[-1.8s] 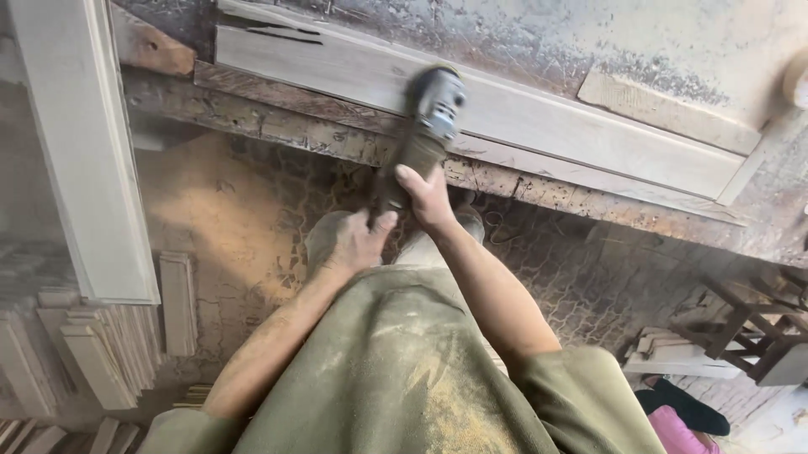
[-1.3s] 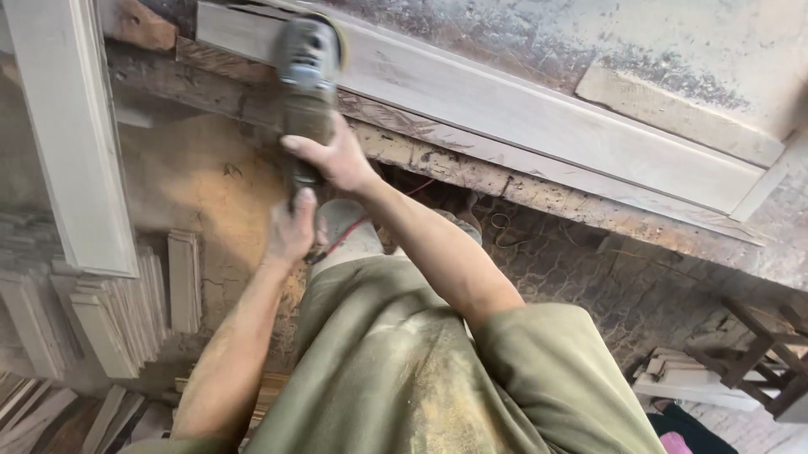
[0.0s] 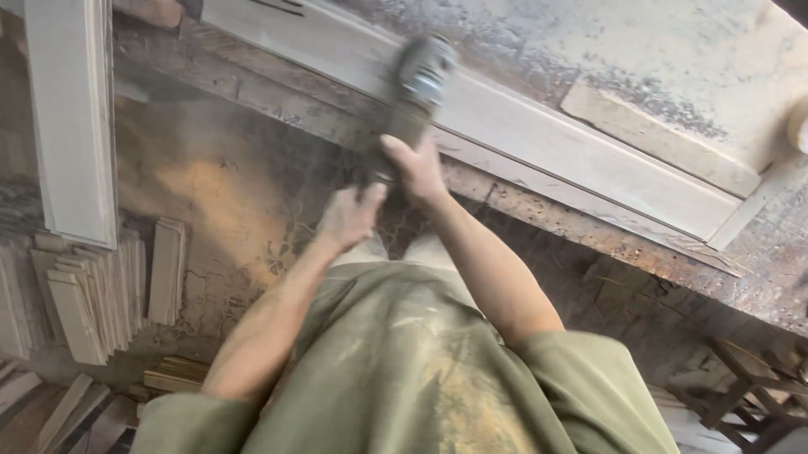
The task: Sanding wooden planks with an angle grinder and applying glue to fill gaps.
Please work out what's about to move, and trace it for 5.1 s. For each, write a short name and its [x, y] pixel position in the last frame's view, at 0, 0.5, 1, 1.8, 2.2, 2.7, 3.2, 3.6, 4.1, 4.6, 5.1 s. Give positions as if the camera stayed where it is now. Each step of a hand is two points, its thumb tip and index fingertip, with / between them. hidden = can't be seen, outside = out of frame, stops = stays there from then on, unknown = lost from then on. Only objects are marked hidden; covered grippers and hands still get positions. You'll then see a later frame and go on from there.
angle grinder with dark olive body: [409, 107] [334, 111] [238, 93] [657, 335] outside outside outside [800, 278] stops
small white glue bottle: hidden outside outside outside outside outside outside outside outside [661, 283] [499, 291]
white tub of sawdust: [799, 129] [799, 129] [799, 129] [799, 129] [799, 129] [799, 129] [799, 129] [799, 129] [799, 129] outside [709, 131]
left hand: [387, 189]/[375, 214] [314, 197]/[305, 228] [244, 176]/[270, 199] [546, 339]/[533, 309] [614, 404]/[619, 400] [557, 263]/[537, 250] [578, 250]/[551, 229] [599, 229]/[579, 216] [706, 260]/[725, 236] [643, 272]/[616, 262] [518, 271]/[503, 277]
right hand: [374, 141]/[384, 117] [310, 157]/[320, 139] [210, 133]/[236, 109] [643, 331]/[635, 290] [673, 423]/[748, 415] [751, 298]/[785, 302] [787, 245]/outside outside [727, 259]/[743, 232] outside [684, 161]/[687, 164]

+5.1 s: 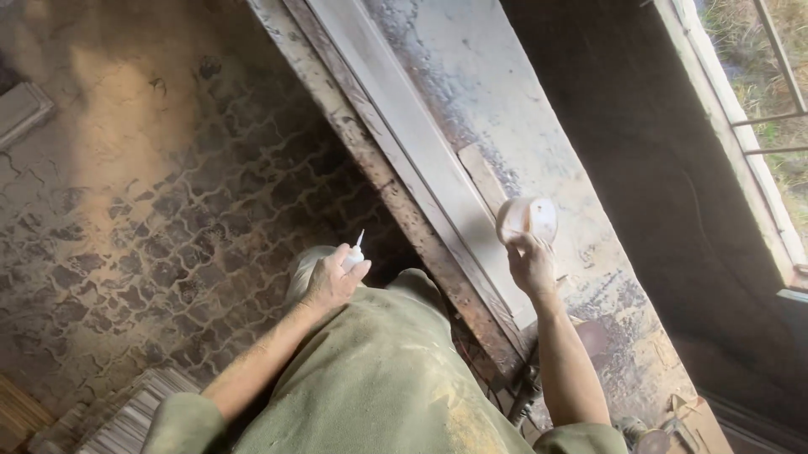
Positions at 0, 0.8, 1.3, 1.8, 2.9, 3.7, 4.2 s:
small white glue bottle: [353, 257] [224, 171] [222, 129] [271, 79] [275, 52] [249, 60] [245, 67]
white tub of sawdust: [528, 222] [491, 128] [482, 174] stops
left hand: [371, 262]/[355, 265] [257, 193]/[238, 197] [258, 163]/[240, 165] [294, 108]/[282, 113] [296, 85]/[285, 97] [275, 96]/[259, 107] [274, 102]/[253, 118]
right hand: [507, 245]/[507, 247] [469, 128]/[471, 126] [425, 127]/[421, 127] [356, 144]/[358, 143] [354, 145]/[355, 143] [434, 118]/[432, 116] [440, 122]/[440, 121]

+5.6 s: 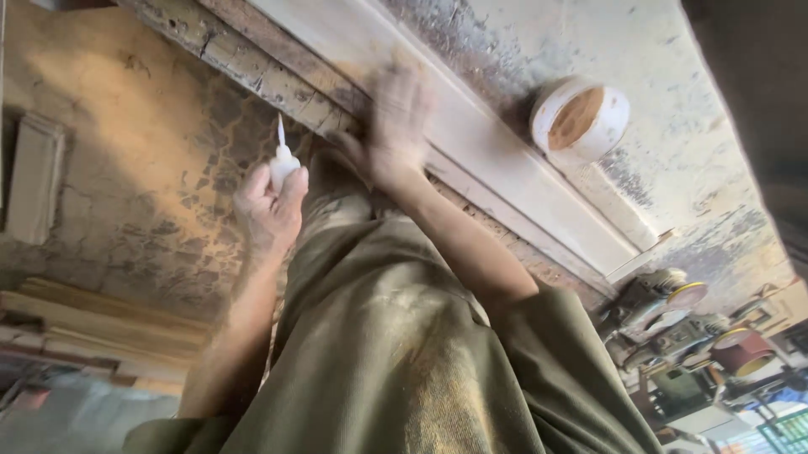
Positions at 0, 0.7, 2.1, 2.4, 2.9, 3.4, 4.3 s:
small white glue bottle: [284, 166] [447, 97] [506, 98] [501, 103] [489, 104] [498, 109] [654, 223]
left hand: [298, 173]/[288, 189] [414, 116]/[389, 123] [447, 117]/[428, 122] [445, 121]/[426, 124] [440, 121]/[419, 124] [447, 123]/[426, 125] [527, 197]/[521, 174]
right hand: [333, 134]/[383, 71] [399, 141]/[456, 90] [490, 176]/[542, 163] [492, 175]/[543, 163] [491, 175]/[543, 164] [489, 177]/[541, 164] [552, 177]/[575, 167]

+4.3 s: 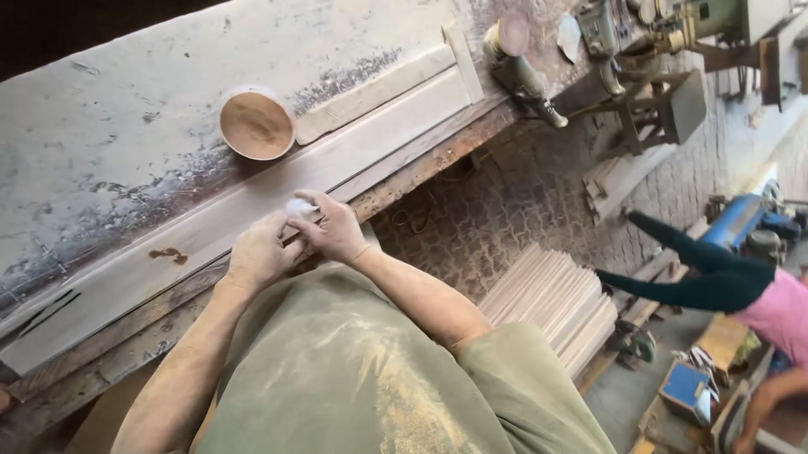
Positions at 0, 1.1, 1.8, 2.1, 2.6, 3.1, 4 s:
angle grinder with grey-green body: [601, 35] [601, 35] [601, 35] [601, 35] [611, 85] [572, 201] [304, 319]
small white glue bottle: [300, 209] [594, 186] [656, 71] [602, 88] stops
white tub of sawdust: [258, 124] [556, 196] [626, 68] [598, 74] stops
left hand: [309, 238]/[289, 230] [417, 247]/[399, 256] [471, 269]/[459, 282] [457, 298]/[448, 311] [439, 302]/[423, 312] [429, 331]/[413, 337] [374, 377]/[355, 372]
right hand: [284, 222]/[293, 189] [534, 206]/[530, 191] [579, 82]/[581, 77] [619, 86]/[652, 61] [599, 101]/[608, 96] [566, 225]/[564, 216] [329, 391]/[301, 354]

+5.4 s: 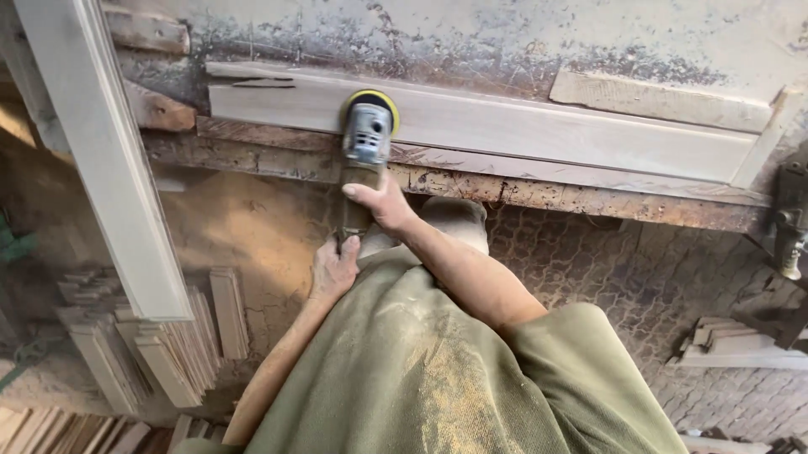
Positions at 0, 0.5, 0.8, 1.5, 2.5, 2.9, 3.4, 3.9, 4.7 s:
angle grinder with dark olive body: [792, 212] [792, 212] [792, 212] [792, 212] [792, 212] [792, 212] [745, 201] [635, 223] [213, 192]
angle grinder with grey-green body: [364, 161] [359, 166] [305, 189] [772, 391] outside outside stops
left hand: [355, 234]/[353, 252] [349, 241]/[343, 256] [325, 265]/[318, 269] [574, 388]/[593, 365] [449, 307]/[431, 309] [454, 289]/[435, 285] [438, 291]/[414, 289] [615, 344]/[590, 304] [295, 275]/[282, 271]
right hand: [338, 191]/[347, 170] [329, 197]/[338, 180] [281, 223]/[293, 196] [711, 421]/[714, 358] outside outside [709, 216]/[747, 200] [639, 263]/[610, 207] [203, 228]/[222, 199]

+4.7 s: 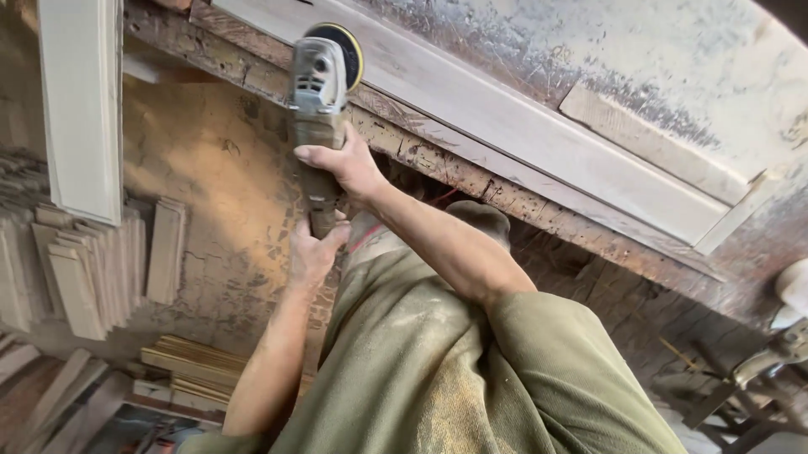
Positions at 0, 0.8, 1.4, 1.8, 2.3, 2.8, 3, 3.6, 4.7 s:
angle grinder with dark olive body: [318, 122] [332, 124] [420, 119] [436, 134] [380, 110] [373, 114] [323, 114] [486, 181] [421, 385]
long pale plank with a split end: [467, 101] [467, 101] [467, 101] [467, 101] [467, 101] [467, 101] [467, 101] hidden [496, 132]
left hand: [351, 225]/[337, 218] [349, 208]/[347, 221] [395, 202]/[383, 212] [395, 212]/[378, 223] [357, 204]/[351, 230] [359, 197]/[359, 217] [321, 196]/[333, 225] [463, 242]/[439, 183] [443, 384]/[421, 371]
right hand: [296, 154]/[315, 133] [306, 150]/[322, 131] [391, 140]/[399, 126] [396, 160]/[403, 147] [342, 153]/[351, 134] [342, 146]/[350, 128] [299, 152]/[312, 132] [430, 229]/[453, 186] [603, 183]/[633, 188]

